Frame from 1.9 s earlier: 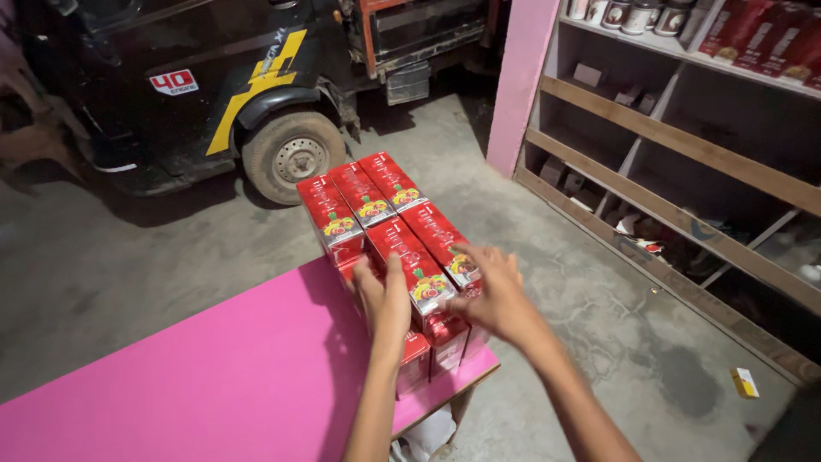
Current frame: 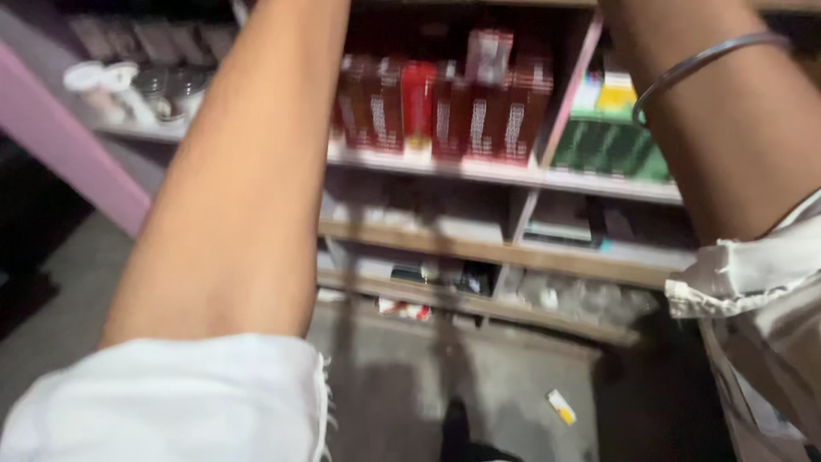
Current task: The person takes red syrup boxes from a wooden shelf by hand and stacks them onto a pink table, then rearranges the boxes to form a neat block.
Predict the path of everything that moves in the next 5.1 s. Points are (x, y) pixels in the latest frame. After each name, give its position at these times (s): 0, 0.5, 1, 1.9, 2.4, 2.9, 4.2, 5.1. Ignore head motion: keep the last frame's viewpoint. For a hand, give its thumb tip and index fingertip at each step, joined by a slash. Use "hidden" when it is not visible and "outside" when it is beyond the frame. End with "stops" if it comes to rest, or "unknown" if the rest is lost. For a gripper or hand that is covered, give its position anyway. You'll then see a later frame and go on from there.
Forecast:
left hand: (536, 50)/(485, 58) outside outside outside outside outside unknown

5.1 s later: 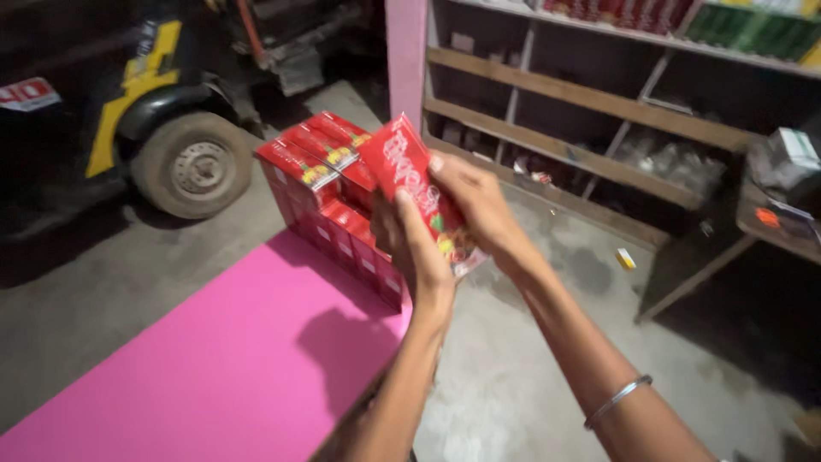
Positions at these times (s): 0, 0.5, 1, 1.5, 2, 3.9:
red iglobin syrup box: (421, 195) (376, 209) (370, 212) (367, 217) (377, 188) (377, 188)
left hand: (404, 190)/(387, 168) (361, 207)/(345, 213) (355, 217)/(345, 229) (359, 219)/(340, 230) (310, 137)/(300, 137) unknown
right hand: (442, 166)/(424, 164) (382, 198)/(385, 193) (369, 207)/(367, 196) (381, 200)/(373, 190) (434, 118)/(426, 110) outside

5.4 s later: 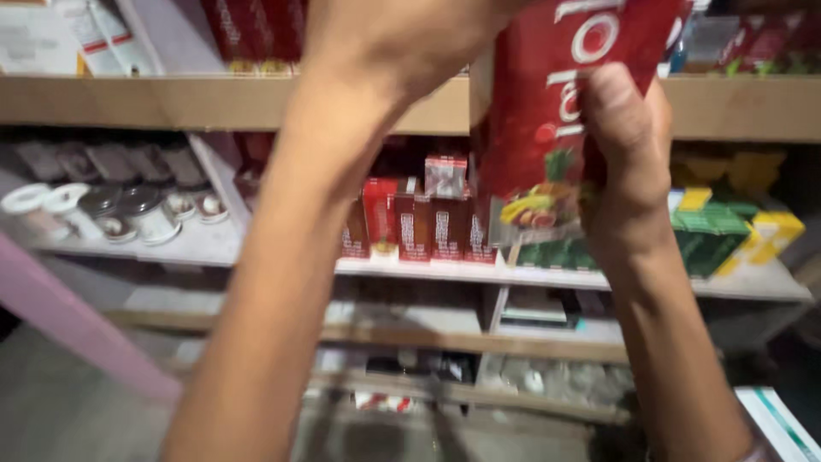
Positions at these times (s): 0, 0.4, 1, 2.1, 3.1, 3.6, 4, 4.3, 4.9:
red iglobin syrup box: (564, 109) (776, 297) hidden hidden hidden hidden hidden hidden hidden
left hand: outside (723, 261)/(712, 195) unknown
right hand: (609, 77)/(570, 53) outside/(732, 209) unknown

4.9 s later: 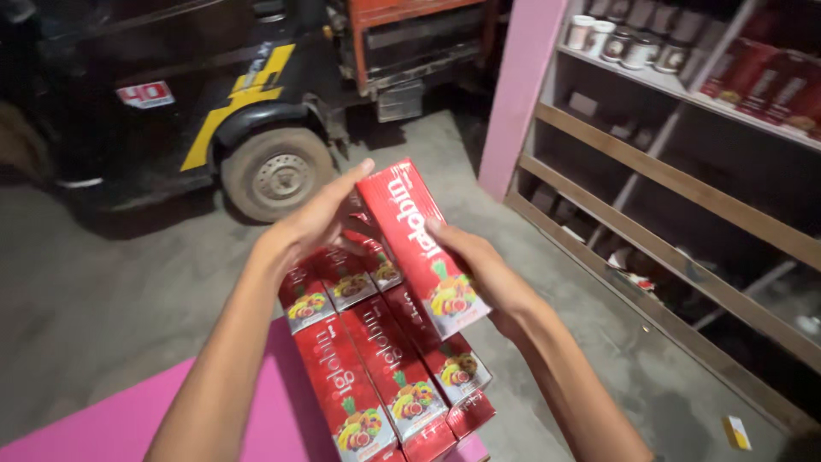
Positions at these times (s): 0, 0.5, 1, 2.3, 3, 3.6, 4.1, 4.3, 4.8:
red iglobin syrup box: (421, 246) (361, 241) (350, 233) (316, 271) (312, 274) (340, 235) (339, 237) (340, 232) (333, 233)
left hand: (368, 167)/(391, 205) (306, 205)/(321, 209) (294, 219)/(295, 219) (247, 206)/(288, 220) (246, 201)/(291, 221) (285, 245)/(273, 230) (302, 277)/(272, 241) (307, 275)/(278, 238) (300, 279)/(270, 241)
right hand: (438, 225)/(416, 245) (416, 193)/(396, 215) (400, 188)/(388, 198) (332, 339)/(354, 273) (333, 337)/(349, 284) (397, 215)/(389, 209) (383, 252)/(384, 205) (381, 239)/(378, 199) (380, 244)/(375, 200)

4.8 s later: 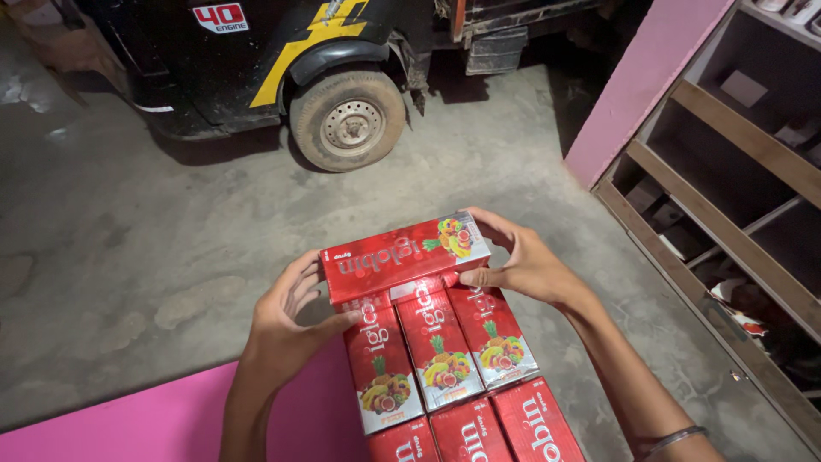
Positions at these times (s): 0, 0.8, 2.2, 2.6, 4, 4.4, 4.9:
red iglobin syrup box: (404, 258) (409, 257) (414, 276) stops
left hand: (354, 318)/(323, 250) (356, 314)/(330, 251) (291, 241)/(263, 178) (369, 154)/(365, 96) outside unknown
right hand: (464, 284)/(463, 213) (472, 282)/(471, 214) (555, 207)/(546, 163) (727, 198)/(645, 132) unknown

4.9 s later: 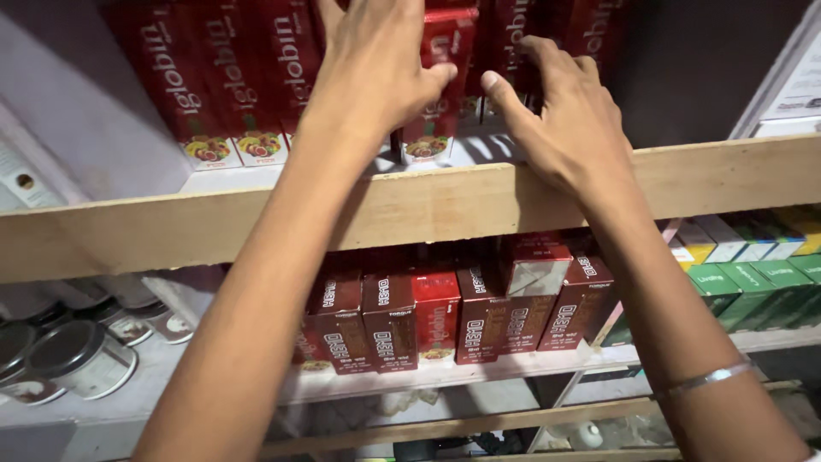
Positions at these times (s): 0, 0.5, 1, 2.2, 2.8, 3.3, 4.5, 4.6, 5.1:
red iglobin syrup box: (461, 77) outside outside hidden hidden hidden hidden hidden hidden
right hand: (491, 81)/(533, 35) (619, 118)/(625, 33) outside/(783, 298) unknown

